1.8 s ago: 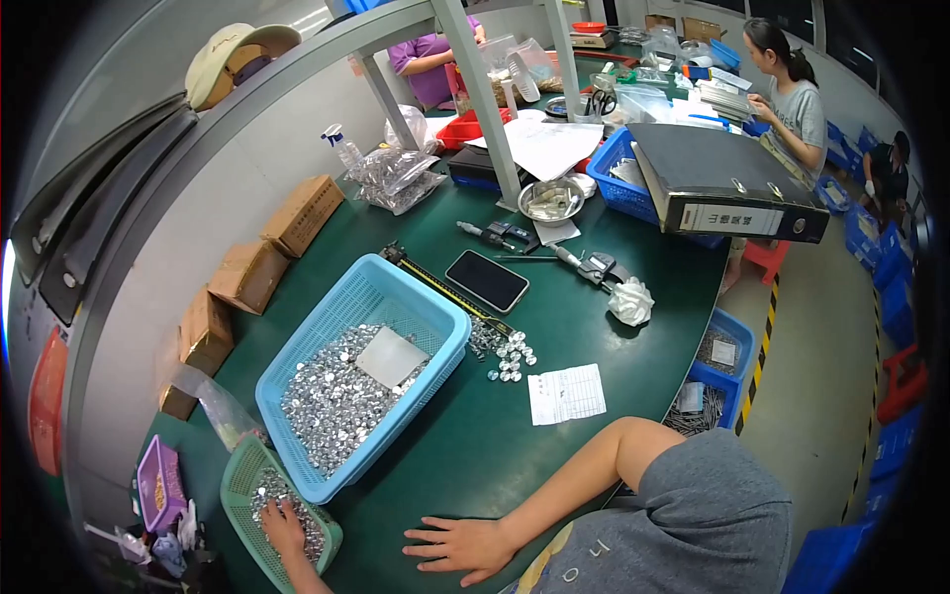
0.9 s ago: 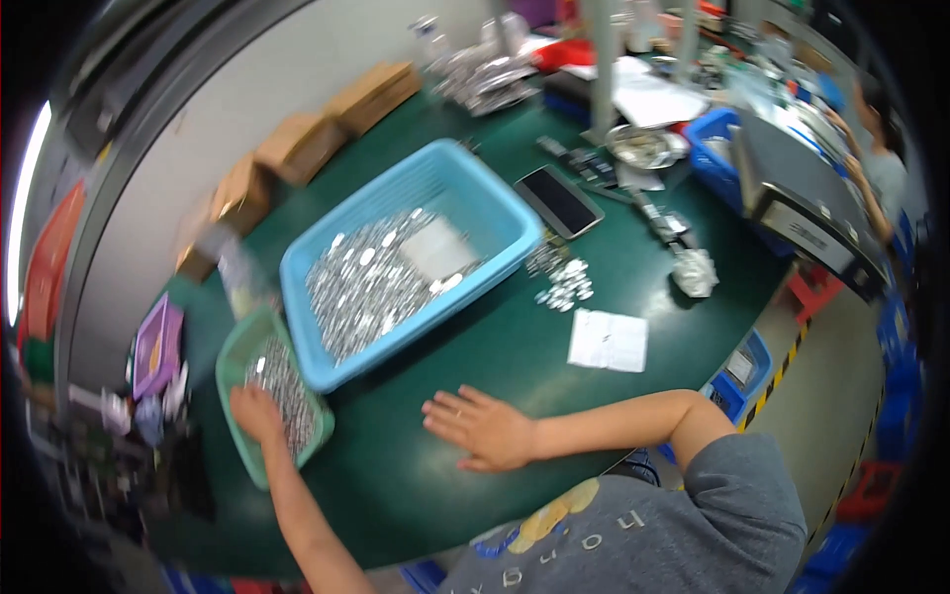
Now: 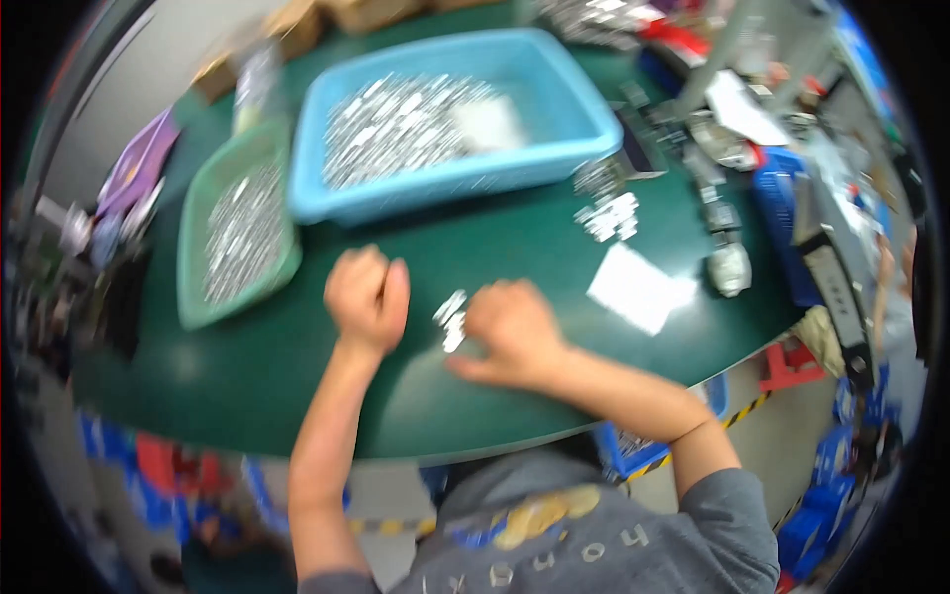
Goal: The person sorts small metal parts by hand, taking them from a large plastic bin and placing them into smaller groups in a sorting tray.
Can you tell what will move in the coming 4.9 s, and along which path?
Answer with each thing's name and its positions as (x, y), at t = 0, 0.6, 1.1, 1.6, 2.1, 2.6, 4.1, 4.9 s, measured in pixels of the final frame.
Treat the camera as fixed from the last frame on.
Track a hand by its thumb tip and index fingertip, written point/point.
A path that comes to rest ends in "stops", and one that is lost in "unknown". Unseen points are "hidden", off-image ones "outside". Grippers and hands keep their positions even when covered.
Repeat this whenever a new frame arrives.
small round metal part: hidden hidden hidden (455, 303) (455, 303) (455, 303) (455, 303) (479, 318)
left hand: (395, 268)/(377, 294) (426, 307)/(421, 323) (399, 308)/(407, 334) (386, 294)/(401, 313) (390, 277)/(403, 288) (386, 279)/(397, 294) (373, 283)/(386, 296) (443, 310)/(460, 314)
right hand: (459, 359)/(476, 337) (443, 346)/(455, 325) (440, 361)/(449, 335) (457, 355)/(455, 334) (474, 358)/(461, 349) (573, 255)/(578, 249) (619, 163)/(624, 158) (485, 334)/(478, 314)

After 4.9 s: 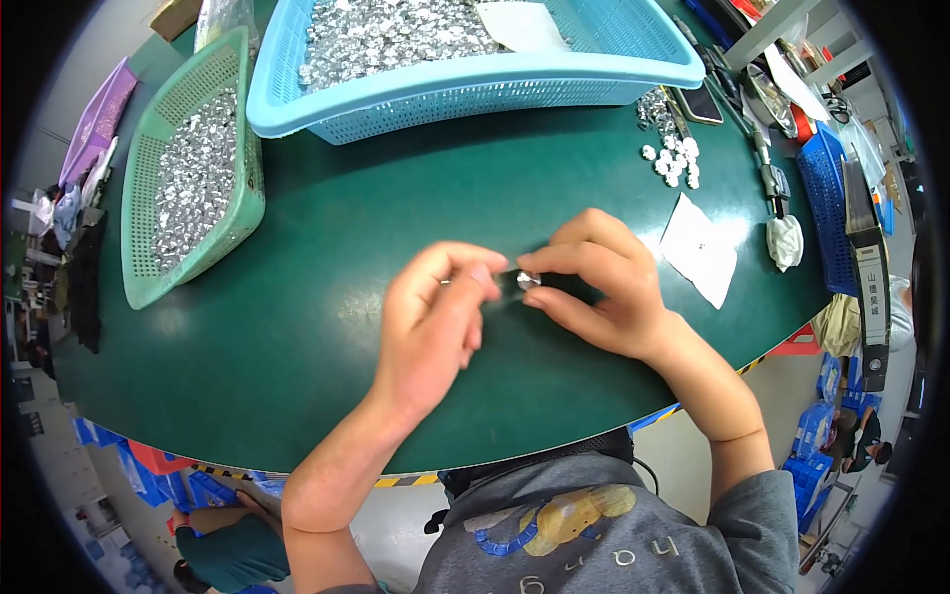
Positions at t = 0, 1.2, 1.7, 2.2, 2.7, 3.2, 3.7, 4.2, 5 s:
small round metal part: (528, 279) (534, 303) (381, 258) (472, 315) hidden hidden hidden hidden hidden
small round metal part: (474, 265) (474, 265) (471, 267) (506, 283) (504, 285) (508, 291) (508, 292) (401, 265) hidden
small round metal part: (453, 257) (453, 257) (453, 257) (453, 257) (453, 257) (453, 257) (453, 257) (471, 272) (503, 275)
left hand: (478, 267)/(500, 272) (508, 288)/(526, 311) (358, 230)/(375, 228) (476, 273)/(512, 288) (482, 271)/(506, 296) (488, 276)/(499, 299) (492, 281)/(494, 299) (395, 235)/(402, 230) (484, 268)/(501, 285)
right hand: (531, 299)/(526, 274) (536, 323)/(543, 287) (489, 287)/(484, 253) (507, 304)/(516, 263) (507, 307)/(512, 267) (508, 314)/(515, 269) (505, 316)/(516, 275) (497, 283)/(478, 261) (508, 296)/(510, 258)

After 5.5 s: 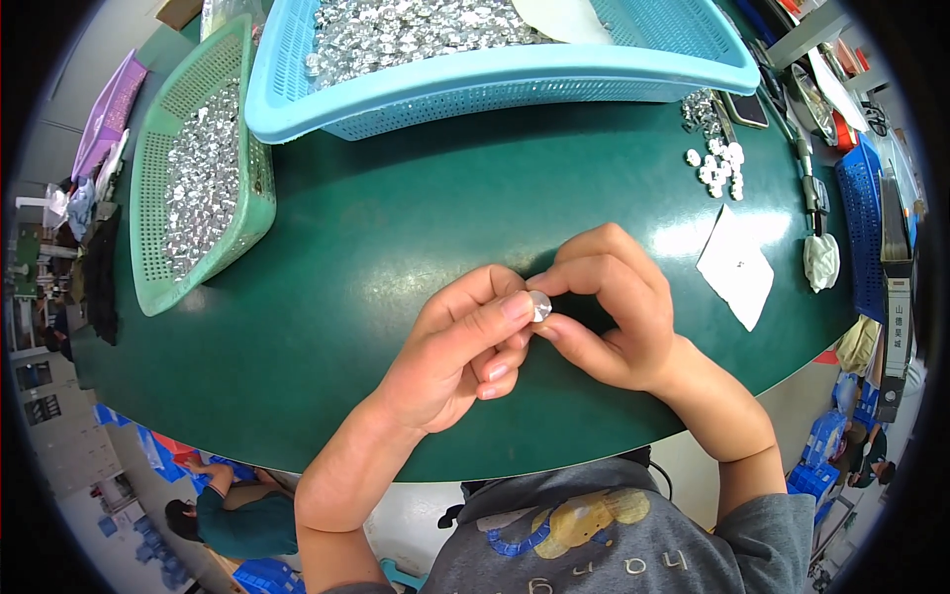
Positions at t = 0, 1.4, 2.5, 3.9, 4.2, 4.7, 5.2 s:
large light blue plastic basket: (497, 48) (497, 48) (497, 48) (497, 48) (497, 48) (483, 7) (506, 2)
small round metal part: (537, 306) hidden (505, 312) hidden hidden hidden hidden
left hand: (520, 291)/(524, 312) (518, 291)/(547, 297) (485, 263)/(529, 288) (228, 119)/(252, 106) (279, 70)/(263, 64) (352, 78)/(334, 100) (370, 75)/(351, 98)
right hand: (535, 324)/(547, 288) (533, 321)/(542, 280) (543, 322)/(530, 279) (708, 339)/(715, 360) (719, 302)/(709, 320) (699, 336)/(713, 340) (715, 322)/(741, 255)

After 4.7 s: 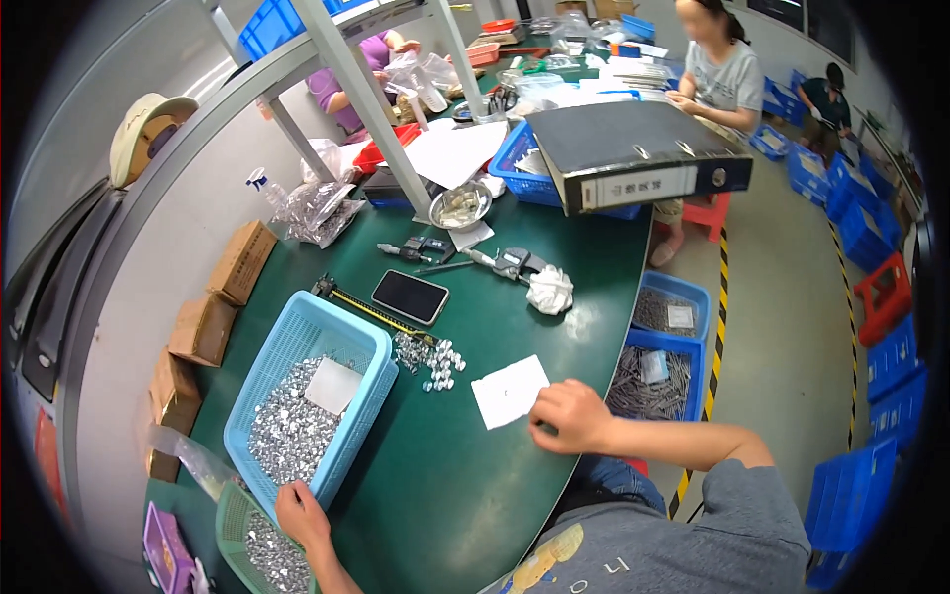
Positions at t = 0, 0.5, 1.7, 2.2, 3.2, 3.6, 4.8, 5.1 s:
large light blue plastic basket: (309, 404) (312, 393) (316, 405) (317, 434) (307, 410) (308, 413) (309, 424) (324, 419)
white paper slip: (511, 391) (505, 395) (464, 340) stops
left hand: (298, 485)/(301, 497) (302, 482)/(305, 494) (296, 477)/(304, 484) (327, 499)/(334, 508) (320, 502)/(290, 517) (329, 505)/(301, 522) (314, 479)/(310, 497) (358, 432)/(299, 416)
right hand: (534, 429)/(543, 420) (539, 408)/(503, 372) (535, 419)/(528, 410) (470, 336)/(463, 327) (388, 336)/(380, 327) (386, 339)/(377, 325) (357, 360)/(357, 345) (361, 406)/(358, 355)

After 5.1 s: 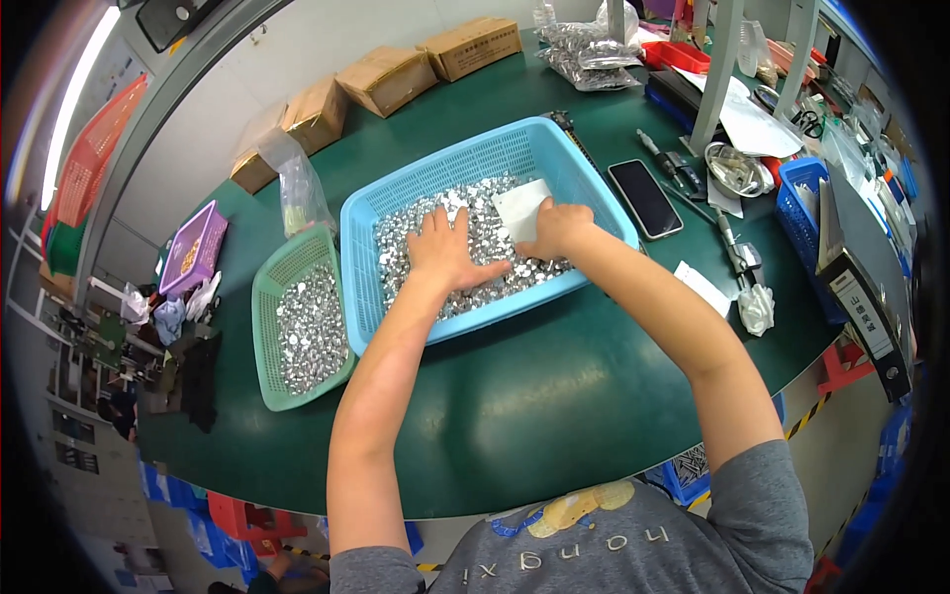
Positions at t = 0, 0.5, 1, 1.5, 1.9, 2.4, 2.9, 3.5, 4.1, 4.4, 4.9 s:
translucent plastic scraper sheet: (524, 209) (534, 188) (528, 208) (519, 205) (543, 213) stops
tiny shiny metal piece: hidden hidden hidden (466, 218) (473, 191) (477, 191) (475, 193) (662, 243) (645, 256) hidden hidden
left hand: (502, 273)/(452, 214) (483, 267)/(427, 219) (477, 253)/(437, 229) (464, 221)/(464, 222) (459, 189)/(467, 188) (468, 193)/(469, 182) (468, 197)/(466, 179) (414, 184)/(406, 212) (412, 194)/(401, 221) (416, 196)/(409, 222) (418, 213)/(405, 222)
right hand: (520, 251)/(552, 205) (554, 197)/(557, 188) (544, 202)/(542, 199) (540, 207)/(547, 198) (496, 195)/(489, 185) (489, 193)/(494, 191) (488, 197)/(498, 189) (663, 244)/(664, 243) (651, 263)/(653, 260) (699, 278)/(700, 278) (633, 214)/(630, 203)

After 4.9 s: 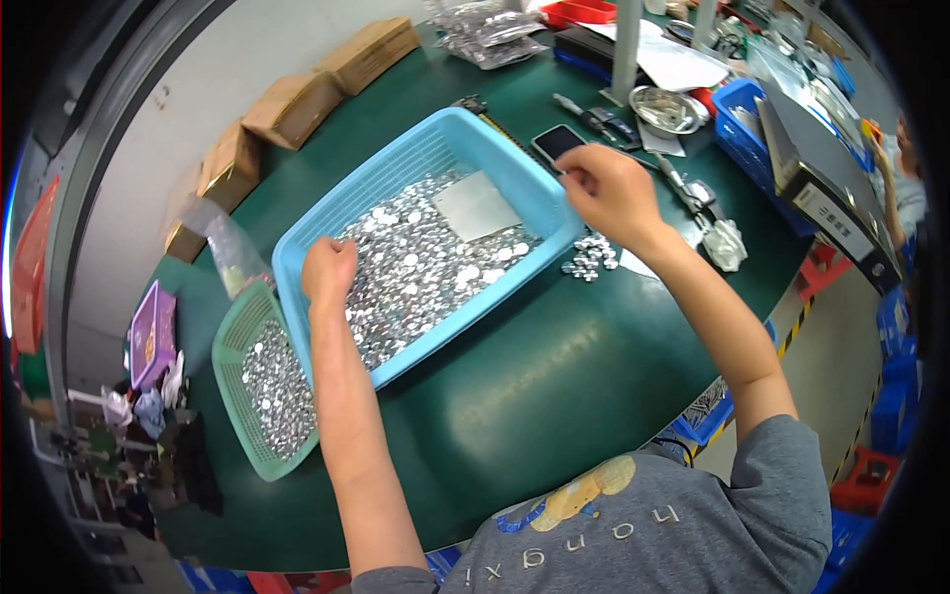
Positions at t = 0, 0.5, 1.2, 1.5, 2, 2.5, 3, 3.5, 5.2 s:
handful of small metal parts: hidden hidden (417, 255) (408, 239) (400, 247) (383, 238) (428, 320) hidden hidden
left hand: (349, 243)/(339, 256) (350, 257)/(339, 261) (412, 269)/(401, 252) (407, 255)/(400, 250) (372, 218)/(408, 216) (382, 214)/(385, 210) (421, 305)/(425, 279) (510, 379)/(509, 373) unknown
right hand: (569, 185)/(563, 174) (509, 242)/(467, 197) (439, 266)/(414, 247) (419, 250)/(410, 236) (407, 239)/(387, 236) (408, 218)/(401, 210) (447, 303)/(415, 293) (551, 384)/(542, 365) (404, 330)/(392, 306)

